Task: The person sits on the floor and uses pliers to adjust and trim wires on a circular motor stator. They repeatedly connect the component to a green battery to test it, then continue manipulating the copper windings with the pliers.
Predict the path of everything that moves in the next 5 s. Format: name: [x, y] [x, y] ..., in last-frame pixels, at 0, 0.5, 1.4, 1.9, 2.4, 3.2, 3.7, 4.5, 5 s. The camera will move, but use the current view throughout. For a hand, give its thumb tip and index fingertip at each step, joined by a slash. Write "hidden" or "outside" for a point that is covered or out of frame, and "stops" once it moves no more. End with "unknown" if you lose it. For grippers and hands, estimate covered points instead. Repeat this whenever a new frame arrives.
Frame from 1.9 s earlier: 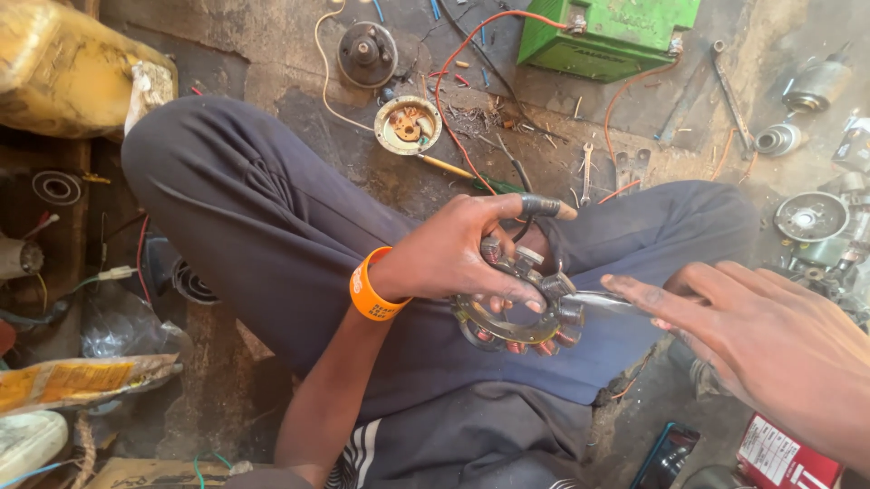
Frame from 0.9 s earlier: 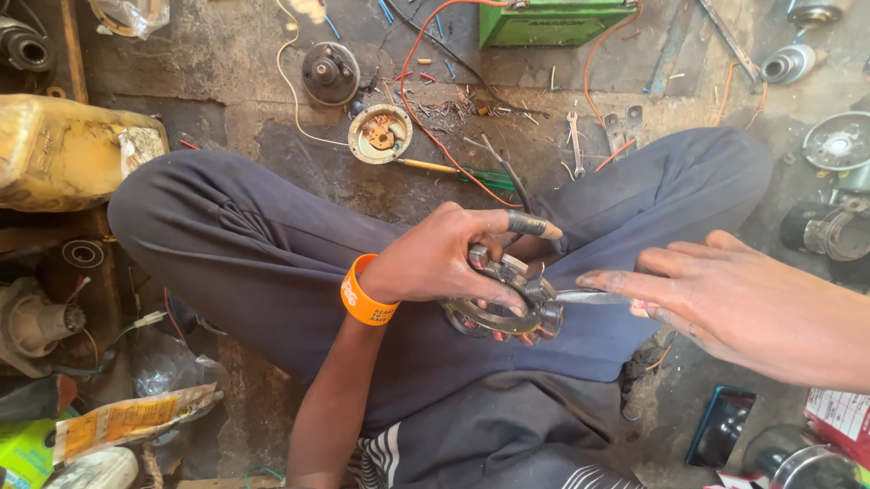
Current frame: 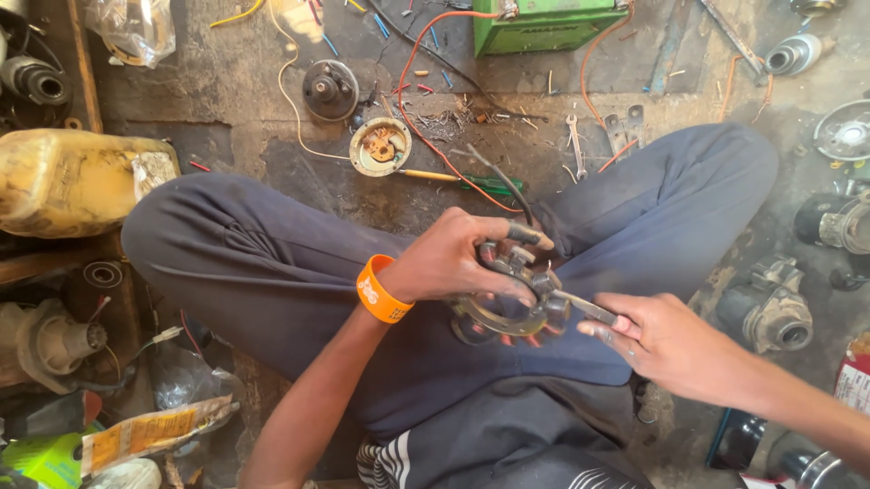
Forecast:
circular motor stator with copper windings: [511, 296] [528, 296] [524, 315] [532, 306] [525, 310] [540, 289] [506, 274] [524, 284] [519, 291]
pink-handled needle-nose pliers: [604, 315] [598, 307] [605, 305] [592, 306] [580, 298] [598, 284] [671, 312] [649, 343] [635, 350]
left hand: [524, 295]/[546, 242] [528, 283]/[539, 235] [524, 310]/[543, 244] [530, 296]/[545, 239] [520, 260]/[535, 233] [544, 305]/[554, 212] [515, 325]/[526, 309] [502, 325]/[520, 309] [521, 332]/[555, 315]
right hand: [583, 330]/[587, 320] [582, 330]/[558, 305] [604, 330]/[606, 316] [586, 333]/[579, 326] [559, 332]/[548, 293] [582, 307]/[566, 278] [656, 333]/[645, 283] [637, 364]/[632, 345] [638, 378]/[642, 359]

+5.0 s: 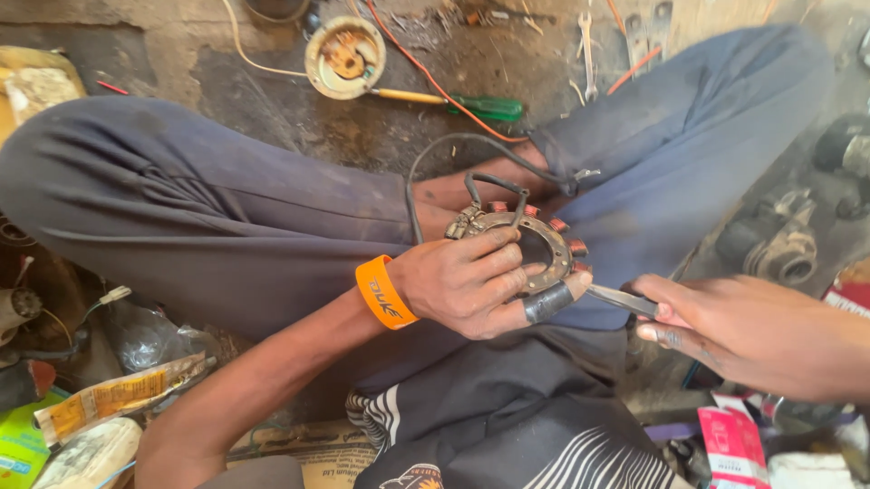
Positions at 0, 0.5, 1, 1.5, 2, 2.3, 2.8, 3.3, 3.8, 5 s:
circular motor stator with copper windings: [521, 255] [519, 257] [519, 262] [537, 271] [480, 141] [438, 139] [447, 175] [454, 183] [460, 182] [462, 178]
pink-handled needle-nose pliers: [644, 307] [635, 313] [638, 321] [649, 255] [655, 136] [629, 148] [581, 128] [572, 143] stops
left hand: [523, 300]/[563, 283] [521, 299]/[574, 278] [522, 307]/[576, 285] [517, 260]/[561, 208] [498, 150]/[478, 57] [437, 73]/outside [464, 119]/[468, 39] [481, 156]/[468, 44] [480, 164]/[477, 62] [490, 169]/[499, 71]
right hand: [647, 337]/[650, 315] [650, 336]/[653, 338] [642, 351]/[630, 336] [659, 259]/[634, 250] [653, 146]/[645, 79] [630, 177]/[610, 120] [621, 159]/[572, 86] [585, 178]/[555, 104] [576, 185]/[573, 160] [574, 164]/[587, 149]

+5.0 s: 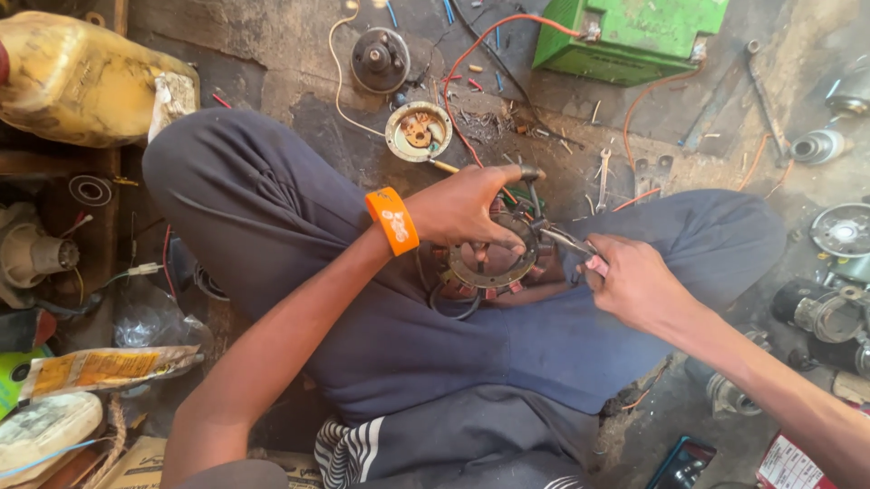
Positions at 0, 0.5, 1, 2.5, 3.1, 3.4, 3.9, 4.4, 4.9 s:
circular motor stator with copper windings: [491, 250] [492, 248] [497, 259] [530, 281] [533, 272] [530, 280] [533, 282] stops
pink-handled needle-nose pliers: [585, 250] [577, 249] [592, 260] [581, 319] [590, 320] [581, 308] [560, 319] [562, 317] [558, 302]
left hand: [518, 249]/[542, 176] [514, 252]/[550, 181] [524, 262]/[579, 196] [529, 298]/[533, 225] [525, 280]/[529, 215] [532, 292]/[527, 220] [533, 275]/[522, 216] [536, 268]/[531, 218] [539, 274]/[527, 218]
right hand: [581, 266]/[593, 257] [579, 262]/[589, 257] [580, 259]/[587, 258] [563, 330]/[547, 311] [585, 351]/[595, 313] [581, 335]/[596, 296] [544, 329]/[553, 329] [547, 326]/[554, 327] [543, 314]/[560, 314]

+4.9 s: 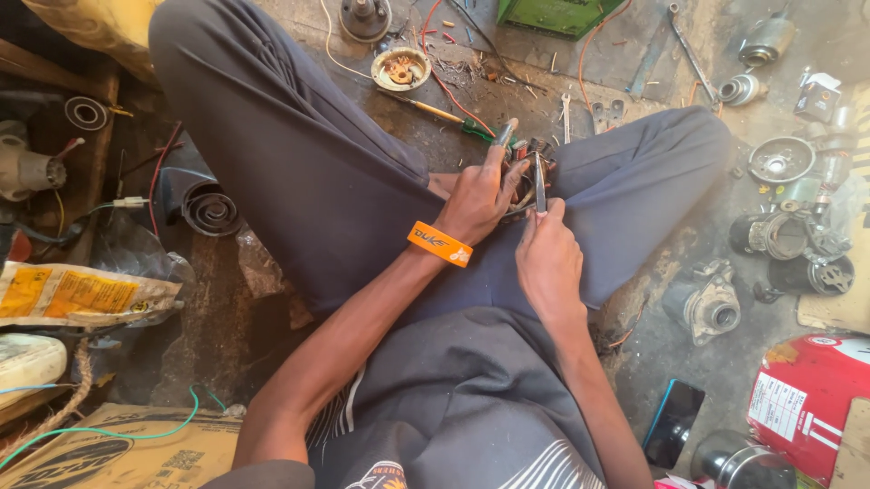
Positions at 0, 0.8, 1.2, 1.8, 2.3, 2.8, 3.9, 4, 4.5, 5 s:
circular motor stator with copper windings: [522, 177] [524, 175] [534, 185] [531, 185] [540, 188] [542, 199] [569, 204] [576, 203] [589, 200] [608, 209]
pink-handled needle-nose pliers: [541, 201] [555, 230] [582, 234] [579, 227] [602, 227] [627, 230] [595, 239] [599, 235] [619, 241] [622, 253]
left hand: [522, 168]/[507, 118] [519, 157]/[506, 127] [532, 177]/[523, 136] [534, 179]/[530, 132] [544, 196]/[532, 163] [553, 218]/[531, 200] [584, 177]/[587, 188] [595, 173]/[592, 187] [641, 165]/[621, 180] [666, 184]/[631, 187]
right hand: [530, 213]/[544, 215] [544, 247]/[547, 212] [578, 253]/[571, 224] [579, 246]/[574, 218] [609, 237]/[596, 216] [625, 234]/[613, 235] [565, 258]/[590, 274] [567, 256]/[589, 274] [575, 254]/[595, 268] [598, 263]/[604, 272]

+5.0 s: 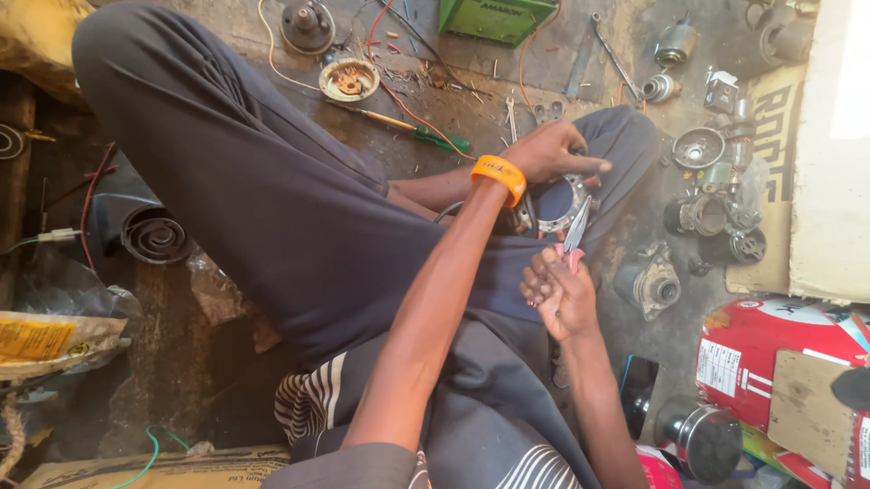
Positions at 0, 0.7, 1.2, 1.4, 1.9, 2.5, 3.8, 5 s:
circular motor stator with copper windings: [555, 204] [552, 208] [489, 152] [510, 163] [505, 162] [504, 167] [515, 178] [494, 160]
pink-handled needle-nose pliers: [572, 244] [584, 251] [572, 440] [590, 265] [539, 236] [540, 214] [590, 210] [523, 212]
left hand: [605, 175]/[573, 181] [596, 170]/[550, 172] [493, 109]/[478, 119] [521, 121]/[501, 129] [507, 118]/[506, 115] [516, 115]/[495, 130] [526, 135]/[505, 143] [489, 101]/[484, 118]
right hand: [552, 257]/[558, 264] [596, 269]/[583, 269] [596, 375]/[580, 402] [577, 280]/[567, 300] [532, 240]/[520, 236] [542, 213]/[526, 223] [593, 206]/[577, 218] [528, 207]/[503, 212]

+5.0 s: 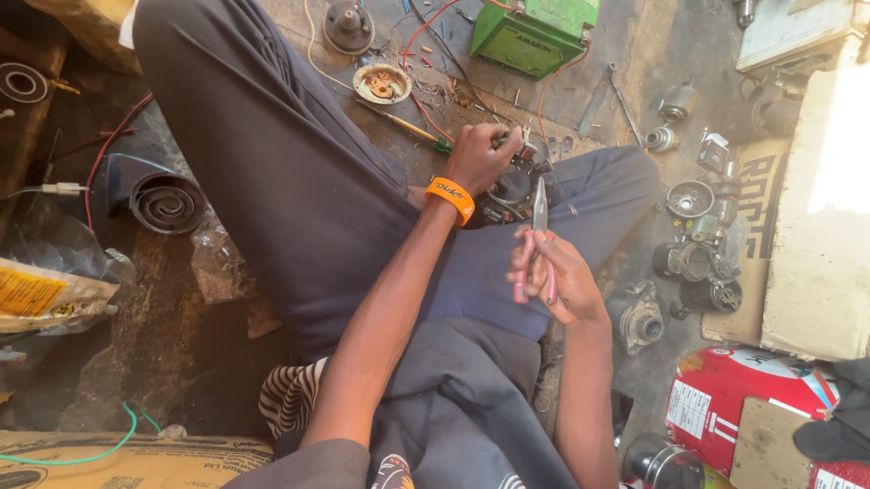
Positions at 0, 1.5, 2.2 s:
pink-handled needle-nose pliers: [538, 236] [540, 235] [568, 219]
right hand: [545, 232]/[519, 233] [544, 238]/[523, 238] [572, 209]/[551, 208]

